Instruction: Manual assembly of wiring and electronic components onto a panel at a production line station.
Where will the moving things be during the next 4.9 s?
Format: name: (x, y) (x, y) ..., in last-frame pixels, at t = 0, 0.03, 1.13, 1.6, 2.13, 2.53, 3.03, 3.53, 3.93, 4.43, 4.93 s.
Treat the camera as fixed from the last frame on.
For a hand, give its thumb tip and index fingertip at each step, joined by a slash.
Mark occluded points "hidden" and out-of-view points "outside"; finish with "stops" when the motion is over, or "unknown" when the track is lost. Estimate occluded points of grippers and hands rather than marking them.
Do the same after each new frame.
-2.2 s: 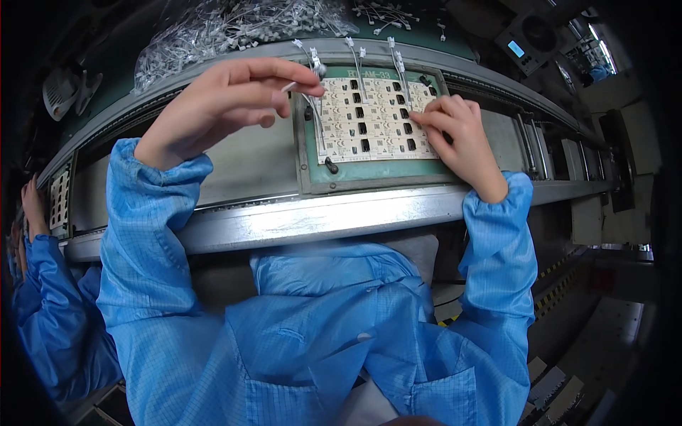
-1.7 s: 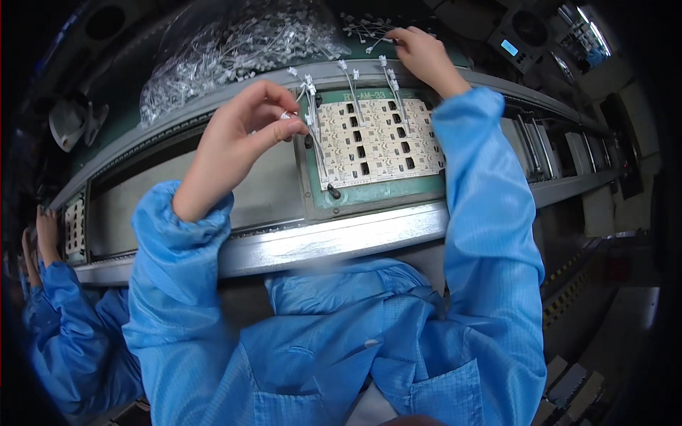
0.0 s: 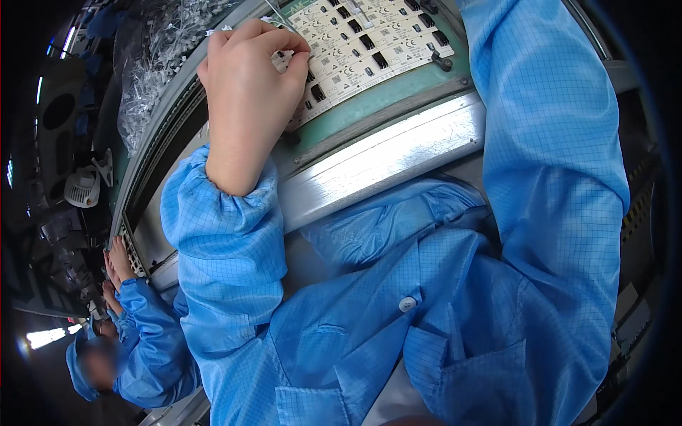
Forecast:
white wire with connector: hidden hidden outside outside (354, 7) (356, 6) (352, 6) (356, 10) stops
white wire with connector: hidden hidden hidden outside (201, 5) (238, 45) (263, 34) (286, 31) (293, 35) (290, 40) (309, 48)
left hand: (299, 54)/(297, 50) (300, 54)/(298, 50) outside unknown

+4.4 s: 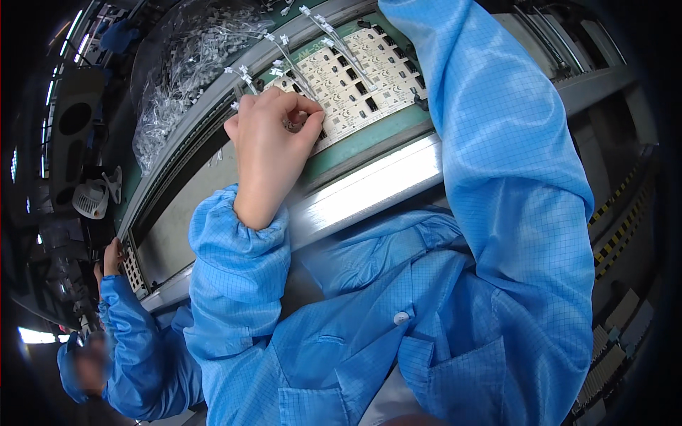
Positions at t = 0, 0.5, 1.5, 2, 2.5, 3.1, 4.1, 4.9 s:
white wire with connector: (296, 88) (311, 96) (311, 96) (311, 96) hidden hidden hidden hidden
white wire with connector: hidden hidden hidden hidden hidden (320, 71) (323, 96) (318, 97)
left hand: (316, 117)/(312, 116) (314, 58)/(315, 54) (327, 1)/(327, 1) outside unknown
right hand: outside outside (402, 97)/(399, 93) (402, 97)/(401, 93) (406, 89)/(407, 82) (402, 56)/(390, 53) (294, 29)/(300, 18) outside

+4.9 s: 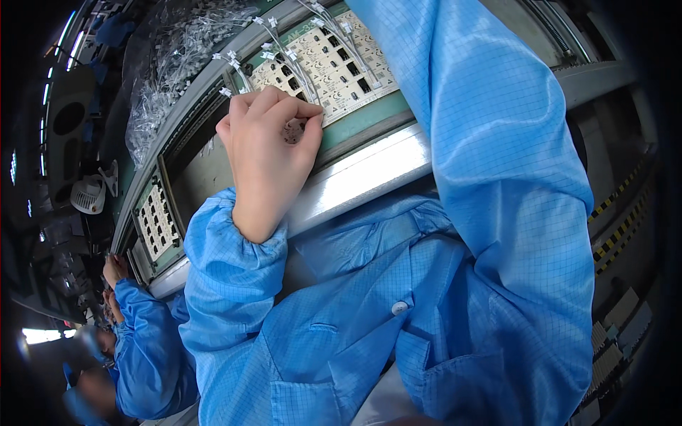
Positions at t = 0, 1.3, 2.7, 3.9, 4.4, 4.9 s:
left hand: (314, 120)/(313, 117) outside/(285, 2) outside outside (277, 16)/(256, 18) (303, 19)/(304, 16)

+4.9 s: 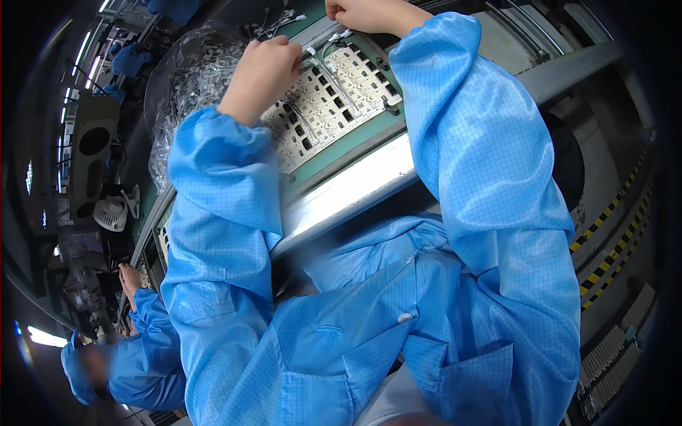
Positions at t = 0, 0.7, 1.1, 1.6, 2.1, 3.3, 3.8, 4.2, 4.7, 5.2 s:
left hand: (296, 65)/(296, 62) (253, 54)/(250, 48) (252, 89)/(232, 94) (252, 91)/(252, 84) (245, 93)/(253, 93) (270, 94)/(270, 90) (276, 82)/(276, 76) (250, 83)/(253, 74) (275, 125)/(276, 118) (283, 159)/(289, 155)
right hand: (340, 16)/(334, 18) (338, 15)/(332, 17) (341, 18)/(337, 20) (339, 19)/(337, 21) (302, 45)/(299, 46) (290, 92)/(293, 87) (295, 72)/(305, 65) (298, 40)/(296, 36) (332, 83)/(321, 87) (401, 80)/(379, 82)

